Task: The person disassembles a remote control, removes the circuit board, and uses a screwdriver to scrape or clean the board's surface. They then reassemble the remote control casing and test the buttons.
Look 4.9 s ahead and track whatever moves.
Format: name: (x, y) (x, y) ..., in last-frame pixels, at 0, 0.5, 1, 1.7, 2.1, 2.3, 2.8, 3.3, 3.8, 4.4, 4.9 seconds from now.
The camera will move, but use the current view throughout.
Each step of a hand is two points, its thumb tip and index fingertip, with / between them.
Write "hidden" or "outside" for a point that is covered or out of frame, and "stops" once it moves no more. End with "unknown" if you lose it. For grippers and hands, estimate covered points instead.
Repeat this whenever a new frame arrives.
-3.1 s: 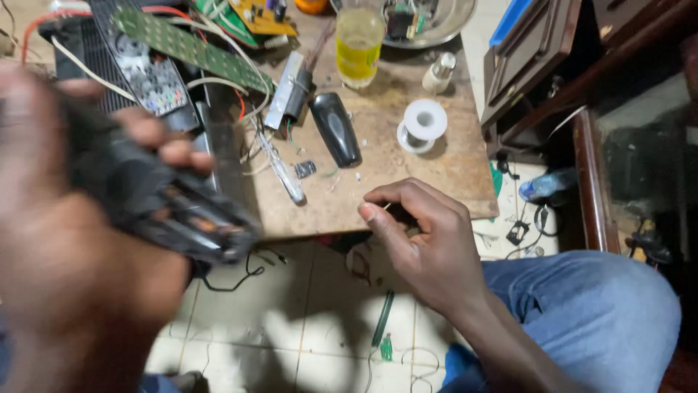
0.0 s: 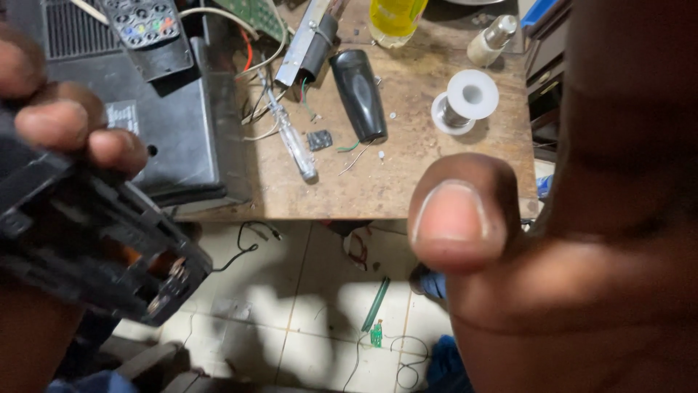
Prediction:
black remote back casing: hidden hidden (146, 240) (119, 179) (132, 186) (137, 188) (121, 197) (72, 184) (41, 232) outside outside
black battery cover: (359, 95) (359, 95) (359, 95) (374, 107) (378, 111) (384, 118) (424, 121) (426, 119) (421, 123) stops
right hand: (454, 72)/(450, 53) (562, 71)/outside (400, 169)/(406, 127) (369, 146)/(368, 96) (375, 146)/(378, 104) (377, 147)/(381, 111) (392, 172)/(399, 144) (387, 188)/(396, 170) (370, 187)/(385, 178) (331, 179)/(333, 141) (326, 178)/(335, 145)

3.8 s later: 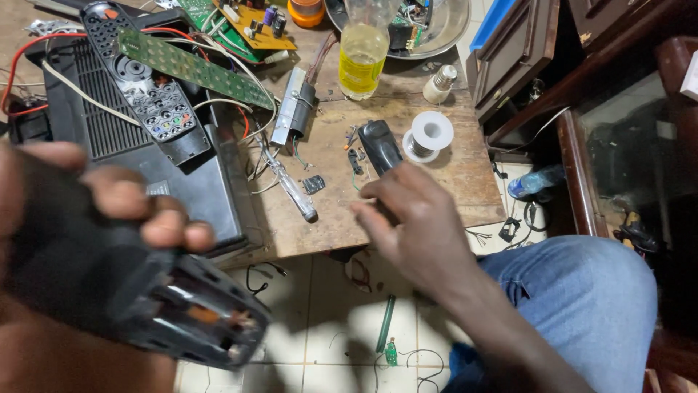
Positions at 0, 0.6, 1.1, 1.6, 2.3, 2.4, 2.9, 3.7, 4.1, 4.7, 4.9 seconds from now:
black remote back casing: (120, 273) (11, 303) outside (220, 217) (279, 216) (281, 219) (277, 228) (285, 232) (307, 223) (352, 196) (353, 197)
white solder wire spool: (429, 135) (429, 135) (429, 135) (429, 135) (429, 135) (429, 135) (429, 135) (429, 135) (425, 133) (421, 179) (416, 192)
left hand: outside/(70, 161) outside outside (207, 193)/(202, 188) (277, 182)/(287, 178) (233, 177)/(295, 172) (210, 185)/(316, 200) (226, 188)/(319, 209) (273, 182)/(318, 196) (409, 184)/(382, 170) (418, 200)/(383, 171)
right hand: (351, 207)/(362, 197) (318, 205)/(315, 174) (313, 205)/(317, 178) (304, 295)/(289, 234) (387, 189)/(389, 166) (386, 190)/(390, 161) (377, 188)/(379, 175) (397, 179)/(400, 183) (407, 150)/(434, 100) (428, 211)/(441, 113) (420, 222)/(425, 152)

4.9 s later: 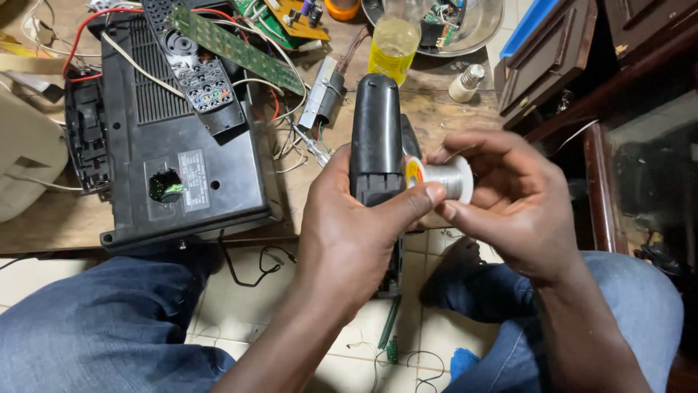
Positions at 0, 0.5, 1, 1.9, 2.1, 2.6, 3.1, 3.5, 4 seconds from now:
black remote back casing: (377, 180) (369, 176) (356, 184) (368, 203) (367, 202) (317, 178) (232, 147) (310, 182) (352, 201)
white solder wire spool: (438, 180) (412, 171) (408, 183) (421, 193) (430, 181) (470, 156) (464, 150) (460, 146) (460, 146)
left hand: (440, 186)/(408, 159) (425, 187)/(390, 175) (396, 152)/(389, 160) (400, 177)/(396, 184) (396, 171)/(396, 178) (329, 174)/(334, 152) (239, 133)/(248, 113) (289, 177)/(322, 149) (335, 180)/(375, 169)
right hand: (440, 211)/(450, 144) (433, 182)/(431, 173) (417, 191)/(417, 159) (419, 227)/(432, 147) (432, 205)/(445, 150) (451, 163)/(466, 136) (443, 153)/(465, 137) (371, 242)/(369, 218) (384, 231)/(382, 202)

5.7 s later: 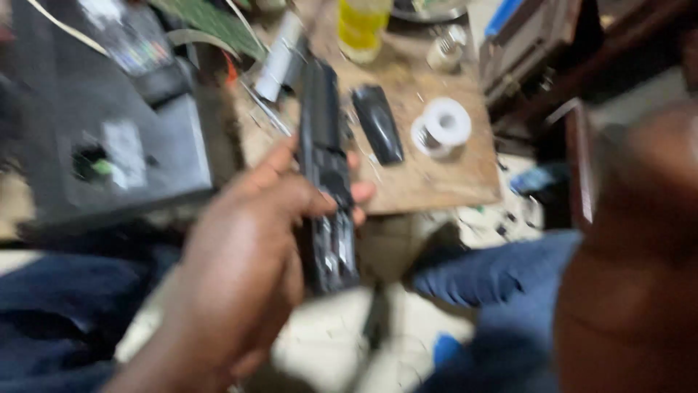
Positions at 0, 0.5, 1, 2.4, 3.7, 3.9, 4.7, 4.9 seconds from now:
black remote back casing: (327, 175) (317, 174) (274, 158) (345, 137) (334, 115) stops
long green circuit board: (224, 24) (224, 24) (224, 24) (224, 24) (232, 68) (296, 100) (353, 247) (302, 246)
left hand: (327, 201)/(335, 133) (308, 199)/(301, 125) (278, 197)/(300, 103) (312, 192)/(284, 122) (119, 7)/outside (212, 61)/(212, 35) (378, 199)/(396, 192) (340, 180)/(341, 178)

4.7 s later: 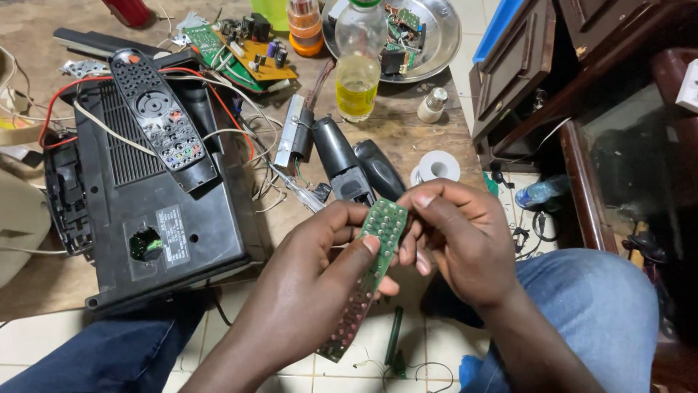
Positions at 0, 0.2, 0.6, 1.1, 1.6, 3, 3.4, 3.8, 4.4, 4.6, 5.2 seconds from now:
long green circuit board: (363, 278) (320, 282) (200, 256) (197, 290) (310, 299) (367, 229) (368, 222) (365, 203) (363, 203) (364, 204) (375, 256)
clear-handled tester screwdriver: (303, 193) (303, 193) (303, 193) (303, 193) (265, 197) (375, 236) (373, 236) (370, 240) (364, 243) (361, 244) (365, 238)
left hand: (379, 239)/(394, 230) (346, 225)/(347, 223) (210, 195)/(206, 176) (186, 242)/(231, 215) (290, 263)/(308, 212) (354, 209)/(366, 198) (356, 206)/(369, 196) (356, 215)/(367, 199) (356, 214)/(366, 203) (358, 214)/(365, 204) (354, 209)/(364, 199)
right hand: (418, 198)/(396, 210) (407, 194)/(404, 198) (371, 209)/(375, 200) (318, 222)/(323, 206) (325, 210)/(315, 199) (392, 256)/(387, 216) (397, 251)/(385, 211) (391, 255)/(384, 211) (385, 256)/(379, 215) (383, 257)/(375, 216) (385, 252)/(375, 210)

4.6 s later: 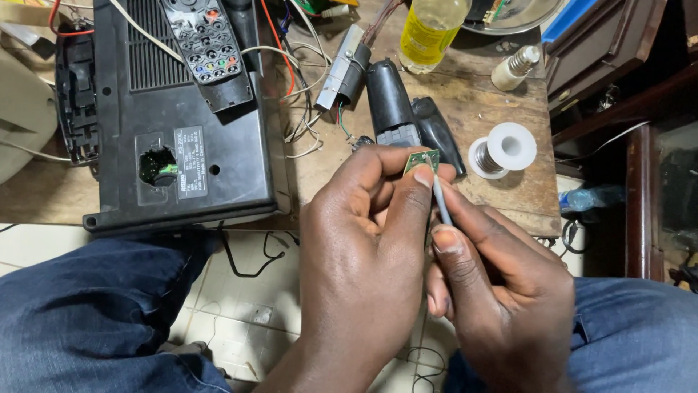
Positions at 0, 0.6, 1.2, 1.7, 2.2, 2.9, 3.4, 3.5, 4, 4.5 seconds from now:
long green circuit board: (423, 166) (426, 230) (430, 209) (425, 234) (423, 232) (422, 241) (404, 247) (396, 247) (416, 259) (393, 232)
clear-handled tester screwdriver: (443, 210) (444, 205) (448, 202) (447, 205) (444, 205) (444, 208) (475, 201) (472, 201) (486, 197) (462, 228)
left hand: (424, 173)/(433, 163) (421, 166)/(431, 157) (431, 173)/(437, 181) (422, 170)/(433, 164) (419, 171)/(428, 160) (421, 172)/(428, 163) (406, 157)/(426, 130) (402, 155)/(430, 133) (398, 124)/(481, 140) (352, 115)/(400, 129)
right hand: (439, 234)/(437, 183) (442, 229)/(439, 174) (445, 222)/(438, 178) (445, 222)/(434, 176) (439, 227)/(434, 179) (439, 229)/(432, 177) (463, 218)/(457, 215) (460, 221)/(455, 214) (493, 219)/(473, 201) (433, 248)/(437, 236)

